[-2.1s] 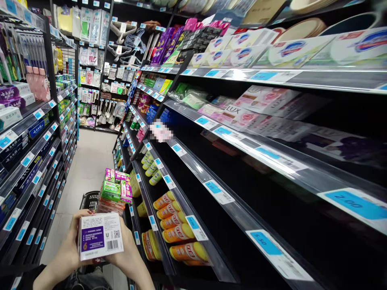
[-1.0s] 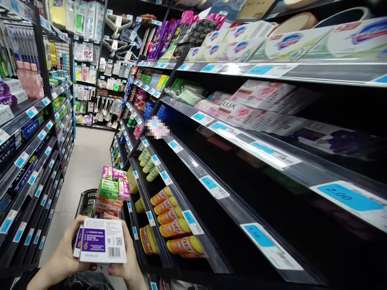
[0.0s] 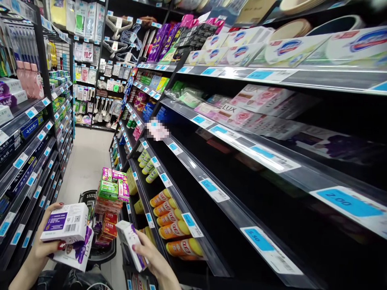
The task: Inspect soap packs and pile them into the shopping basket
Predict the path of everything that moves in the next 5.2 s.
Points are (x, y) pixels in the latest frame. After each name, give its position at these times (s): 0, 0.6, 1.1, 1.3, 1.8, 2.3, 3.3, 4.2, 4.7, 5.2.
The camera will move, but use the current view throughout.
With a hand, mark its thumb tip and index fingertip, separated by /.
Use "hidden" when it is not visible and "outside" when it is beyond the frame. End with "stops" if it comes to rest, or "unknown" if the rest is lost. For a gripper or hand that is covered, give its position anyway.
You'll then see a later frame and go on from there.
purple and white Lux soap box: (132, 246) (119, 236) (107, 250) (111, 254) (105, 261) (98, 264) (87, 239) (74, 238) stops
purple and white Lux soap box: (65, 223) (70, 218) (95, 225) (100, 230) (99, 235) (101, 237) (155, 227) (96, 235) (94, 232) (104, 235)
purple and white Lux soap box: (75, 249) (81, 243) hidden hidden hidden hidden hidden hidden hidden hidden
left hand: (62, 237)/(60, 205) (70, 231)/(64, 202) (98, 237)/(83, 206) (101, 243)/(88, 209) (96, 266)/(90, 207) (90, 268)/(86, 214) (83, 259)/(81, 221) (89, 262)/(86, 216) (85, 258)/(80, 215) (86, 255)/(80, 216)
right hand: (133, 238)/(126, 228) (122, 252)/(123, 224) (97, 261)/(108, 220) (95, 264)/(108, 221) (101, 266)/(114, 226) outside/(110, 219) (170, 220)/(159, 211) (96, 265)/(85, 213) (100, 259)/(105, 206) (108, 257)/(116, 211)

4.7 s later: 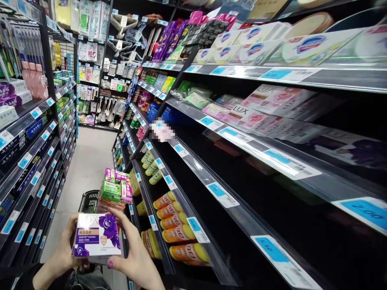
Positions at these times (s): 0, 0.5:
purple and white Lux soap box: (97, 235) (107, 239)
right hand: (103, 264)/(109, 209) (112, 261)/(120, 214)

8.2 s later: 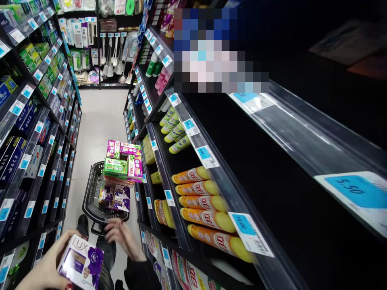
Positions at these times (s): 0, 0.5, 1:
purple and white Lux soap box: (81, 264) (98, 230) (111, 194)
left hand: (70, 288)/(80, 236) (95, 251)/(100, 213) (112, 196)/(113, 188)
right hand: (118, 219)/(107, 222) (96, 234)/(98, 231) (133, 250)/(131, 245)

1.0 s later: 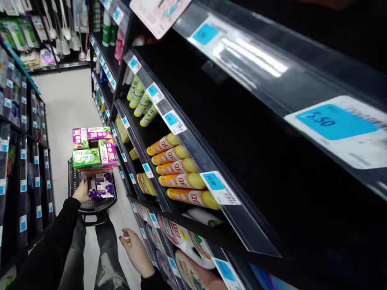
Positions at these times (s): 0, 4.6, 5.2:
left hand: (93, 190)/(92, 181) outside outside/(30, 255)

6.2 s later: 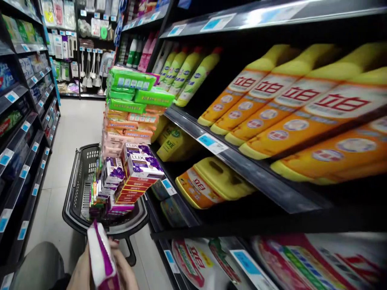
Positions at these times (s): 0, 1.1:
magenta soap pack: (103, 258) (110, 265)
left hand: (103, 269)/(99, 235) (99, 280)/(96, 237)
right hand: (108, 278)/(104, 248) (127, 262)/(120, 243)

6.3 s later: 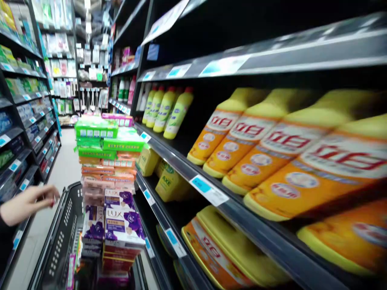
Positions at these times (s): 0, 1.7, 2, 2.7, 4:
green soap pack: (97, 128) outside outside outside outside

